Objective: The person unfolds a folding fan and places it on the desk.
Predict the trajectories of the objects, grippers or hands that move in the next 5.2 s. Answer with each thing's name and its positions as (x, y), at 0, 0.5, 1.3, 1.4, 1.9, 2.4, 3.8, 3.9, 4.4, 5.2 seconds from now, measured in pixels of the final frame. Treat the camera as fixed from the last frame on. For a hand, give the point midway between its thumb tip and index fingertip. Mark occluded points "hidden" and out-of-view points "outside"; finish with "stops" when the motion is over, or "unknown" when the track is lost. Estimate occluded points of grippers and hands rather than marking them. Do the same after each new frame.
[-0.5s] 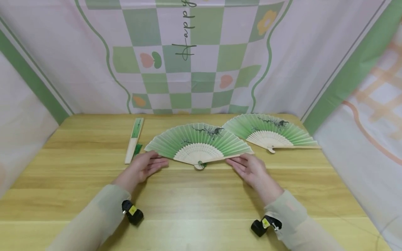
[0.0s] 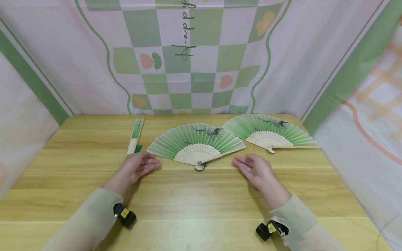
green folding fan: (134, 140) (134, 140) (134, 140) (134, 140) (134, 140) (134, 140) (136, 142) (136, 142) (146, 137) (166, 142)
left hand: (161, 154) (152, 144) (135, 135) (134, 135) (131, 134) (137, 135) (141, 145) (142, 144) (151, 139) (170, 140)
right hand: (253, 154) (239, 141) (198, 134) (192, 136) (168, 134) (156, 133) (151, 137) (152, 137) (159, 137) (176, 141)

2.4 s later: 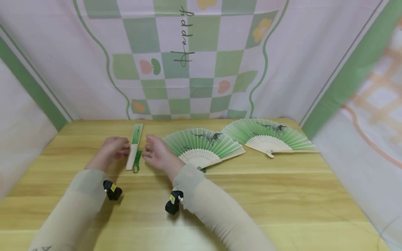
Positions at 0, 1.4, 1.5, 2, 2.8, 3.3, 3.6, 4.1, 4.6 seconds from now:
green folding fan: (134, 146) (135, 148) (135, 147) (145, 143) (165, 148) (181, 153) (188, 156) (197, 158) (199, 159)
left hand: (136, 141) (140, 150) (141, 149) (150, 144) (169, 146) (186, 151) (193, 155) (202, 157) (204, 158)
right hand: (155, 138) (150, 142) (151, 143) (158, 142) (175, 146) (191, 151) (199, 154) (208, 156) (210, 158)

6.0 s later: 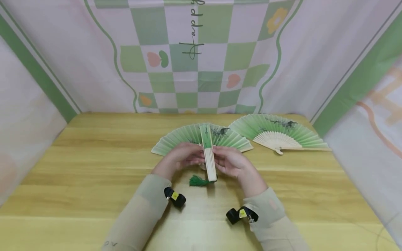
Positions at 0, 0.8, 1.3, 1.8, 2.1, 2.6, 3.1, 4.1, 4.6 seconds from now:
green folding fan: (209, 151) (208, 150) (207, 146) (208, 141) (208, 139) (209, 138) (209, 137) (212, 133) (214, 131)
left hand: (213, 150) (213, 150) (211, 147) (208, 145) (205, 142) (205, 141) (202, 142) (197, 144) (196, 145)
right hand: (219, 149) (219, 149) (221, 148) (225, 146) (229, 144) (231, 143) (235, 142) (243, 141) (246, 140)

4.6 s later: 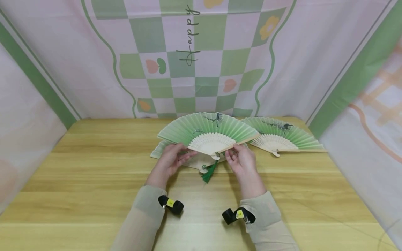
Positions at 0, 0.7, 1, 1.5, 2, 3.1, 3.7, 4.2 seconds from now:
green folding fan: (211, 134) (211, 130) (211, 131) (207, 128) (191, 124) (141, 124) (122, 125) hidden
left hand: (195, 148) (194, 146) (193, 147) (189, 144) (172, 139) (122, 142) (104, 144) unknown
right hand: (243, 142) (246, 142) (245, 143) (241, 142) (223, 137) (176, 135) (157, 136) unknown

